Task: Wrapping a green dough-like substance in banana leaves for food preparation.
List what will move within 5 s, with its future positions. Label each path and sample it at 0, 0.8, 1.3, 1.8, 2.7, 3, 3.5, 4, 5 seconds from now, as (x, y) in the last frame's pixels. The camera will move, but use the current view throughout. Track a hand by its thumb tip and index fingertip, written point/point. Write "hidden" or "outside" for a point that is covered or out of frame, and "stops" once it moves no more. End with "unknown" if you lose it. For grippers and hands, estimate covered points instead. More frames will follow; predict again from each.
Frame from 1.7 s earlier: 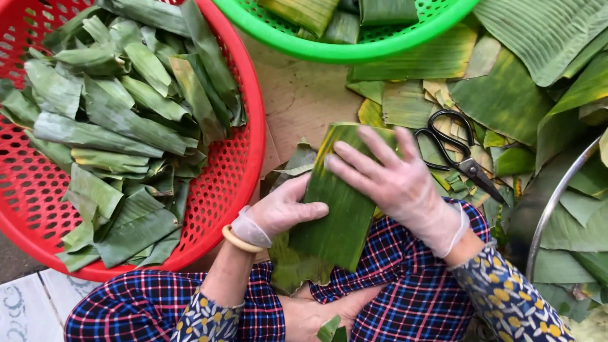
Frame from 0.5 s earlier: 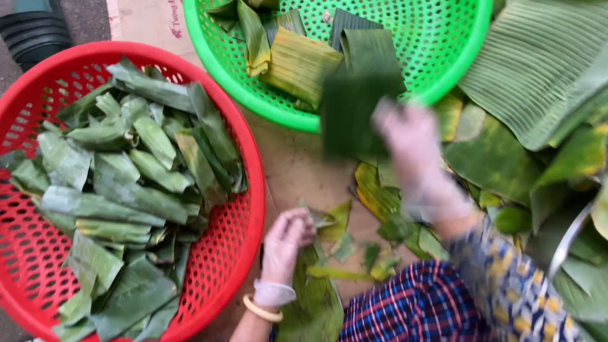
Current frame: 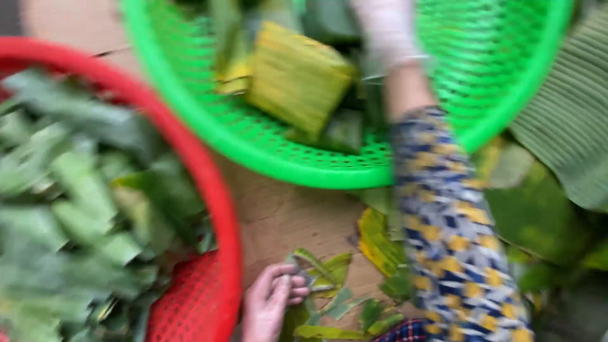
dark green banana leaf parcel: (333, 17) (371, 7) stops
broad ribbed banana leaf wrapper: (572, 119) outside (344, 296) (347, 220) (347, 250) (349, 328) (349, 328) (349, 328) (381, 311)
small flat folded leaf packet: outside outside outside outside (40, 303) outside (352, 281) (344, 277) hidden
left hand: (285, 282)/(291, 272) (298, 264)/(304, 251) (266, 287)/(277, 256) outside/(205, 339) (30, 307)/(13, 295) outside (289, 288)/(285, 259) (291, 283)/(273, 257) (317, 279)/(315, 260)
right hand: outside (563, 149)/(578, 132) outside (401, 280)/(375, 246) (378, 295)/(377, 268) outside/(321, 329) (371, 281)/(352, 283) (385, 299)/(406, 261) (379, 284)/(420, 256)

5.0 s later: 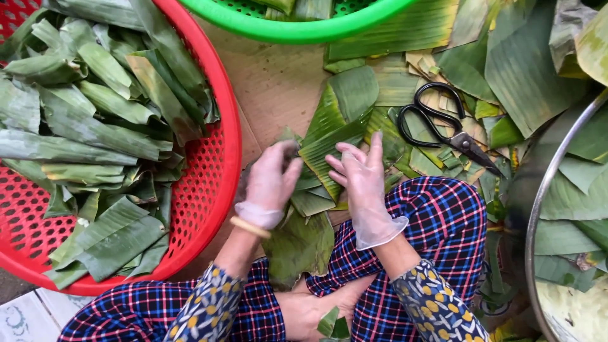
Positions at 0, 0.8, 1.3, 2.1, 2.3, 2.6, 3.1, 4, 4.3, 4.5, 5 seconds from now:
broad ribbed banana leaf wrapper: (337, 128) (305, 111) (305, 182) (284, 141) (291, 163) (292, 181) (296, 175) (330, 27) (337, 8) outside outside
left hand: (299, 164)/(296, 149) (286, 151)/(280, 135) (287, 184)/(283, 126) (272, 152)/(277, 135) (285, 175)/(291, 143) (283, 176)/(290, 149) (283, 150)/(276, 133) (243, 179)/(235, 172) (171, 222)/(163, 199) (139, 221)/(128, 203) (163, 192)/(160, 177)
right hand: (349, 154)/(384, 135) (311, 153)/(315, 139) (320, 174)/(310, 147) (332, 147)/(331, 126) (331, 139)/(296, 131) (316, 171)/(294, 145) (318, 153)/(313, 150) (363, 15)/outside outside (313, 5)/outside (471, 92)/(528, 22)

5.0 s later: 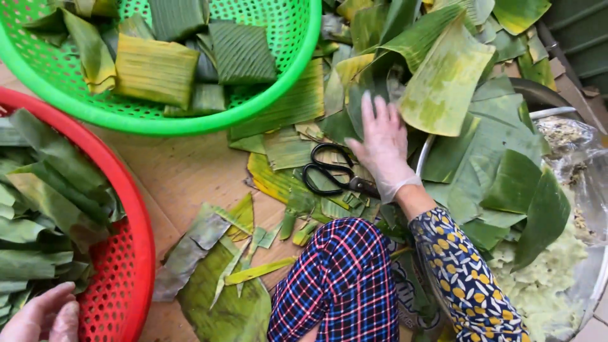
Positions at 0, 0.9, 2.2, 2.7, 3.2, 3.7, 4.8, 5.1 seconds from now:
yellow-edged banana leaf wrapper: (278, 181) (278, 181) (278, 181) (280, 179) (252, 223) (227, 212) (207, 215) (218, 213)
long rolled gray-green leaf packet: (24, 262) (24, 262) (24, 262) (24, 262) (24, 262) (24, 262) (24, 262) outside
black scissors: (344, 178) (344, 178) (372, 198) (344, 205) stops
left hand: (70, 310)/(63, 293) (131, 286)/(131, 264) (217, 251)/(225, 239) (255, 165)/(258, 171) (214, 257)/(195, 236) (201, 252)/(193, 232) outside outside
right hand: (350, 143)/(367, 94) (367, 116)/(370, 125) (306, 191)/(313, 187) (278, 259)/(276, 258) (277, 255)/(277, 241) (263, 235)/(255, 215) (239, 215)/(234, 183) (250, 206)/(244, 172)

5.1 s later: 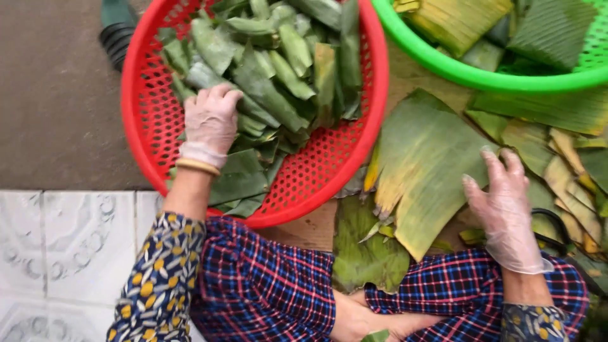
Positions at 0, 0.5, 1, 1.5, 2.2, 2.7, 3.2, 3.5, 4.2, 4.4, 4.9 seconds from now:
yellow-edged banana leaf wrapper: (429, 169) (446, 170) (436, 170) (454, 174) (439, 172) (434, 174) (435, 172) (433, 172) (436, 170) stops
long rolled gray-green leaf packet: (231, 95) (304, 143) (419, 181) (410, 188) (396, 205) (391, 208) (387, 208) (383, 210) stops
left hand: (231, 108)/(237, 94) (313, 159)/(313, 132) (380, 174)/(388, 137) (397, 173)/(407, 165) (405, 172)/(408, 156) (401, 171)/(404, 153) stops
right hand: (466, 184)/(486, 151) (490, 181)/(495, 160) (426, 180)/(424, 175) (423, 167)/(432, 167) (407, 173)/(411, 163) (402, 181)/(407, 168) (398, 187)/(409, 169) (396, 188)/(407, 169) (394, 191)/(406, 172) stops

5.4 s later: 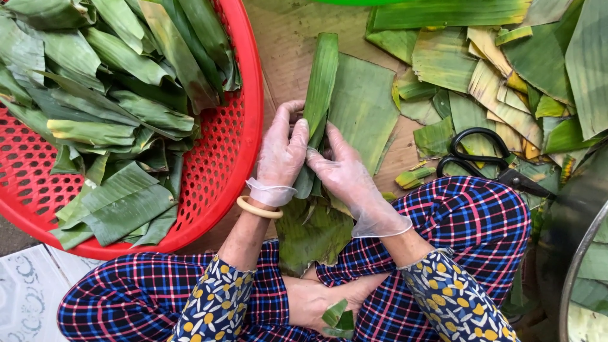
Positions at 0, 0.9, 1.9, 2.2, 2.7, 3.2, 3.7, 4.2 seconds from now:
yellow-edged banana leaf wrapper: (345, 107) (347, 107) (347, 106) (346, 101) (344, 100) (307, 106) (326, 111) (305, 121)
long rolled gray-green leaf packet: (306, 172) (305, 176) (303, 178) (303, 175) (302, 169) (298, 155) (298, 181) hidden
left hand: (303, 123)/(308, 102) (302, 122)/(310, 103) (302, 121)/(309, 103) (304, 119)/(306, 98) (314, 121)/(312, 98) (310, 136)/(311, 117) (313, 111)/(294, 91) (310, 128)/(297, 108)
right hand: (304, 151)/(317, 122) (304, 155)/(317, 128) (302, 157)/(320, 125) (306, 149)/(323, 119) (314, 140)/(321, 119) (334, 133)/(409, 63) (329, 153)/(341, 139) (318, 172)/(320, 152)

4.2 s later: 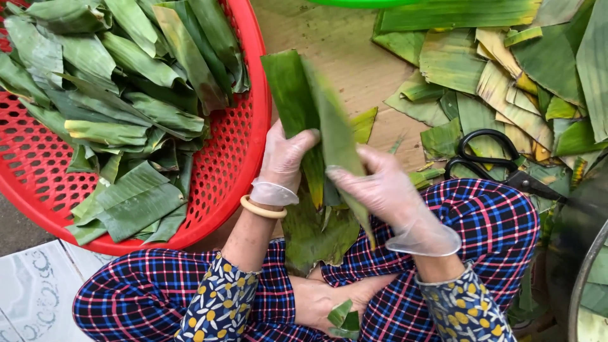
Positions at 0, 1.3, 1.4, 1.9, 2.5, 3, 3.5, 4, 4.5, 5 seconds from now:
yellow-edged banana leaf wrapper: (318, 128) (284, 121) (265, 116) (271, 119) (294, 129) (291, 134) (335, 180) (333, 191) (335, 195) (343, 168)
left hand: (323, 135)/(310, 115) (304, 124)/(302, 108) (272, 105)/(294, 110) (298, 113)/(299, 111) (301, 126)/(313, 128) (345, 163)/(304, 114) (345, 200)/(338, 163) (340, 211)/(343, 181) (345, 168)/(347, 142) (322, 137)/(333, 114)
right hand: (331, 177)/(332, 158) (330, 175)/(317, 139) (340, 159)/(332, 141) (329, 172)/(329, 142) (329, 164)/(332, 128) (317, 172)/(323, 137) (367, 171)/(341, 157) (343, 202)/(342, 172) (372, 164)/(356, 148) (340, 195)/(360, 144)

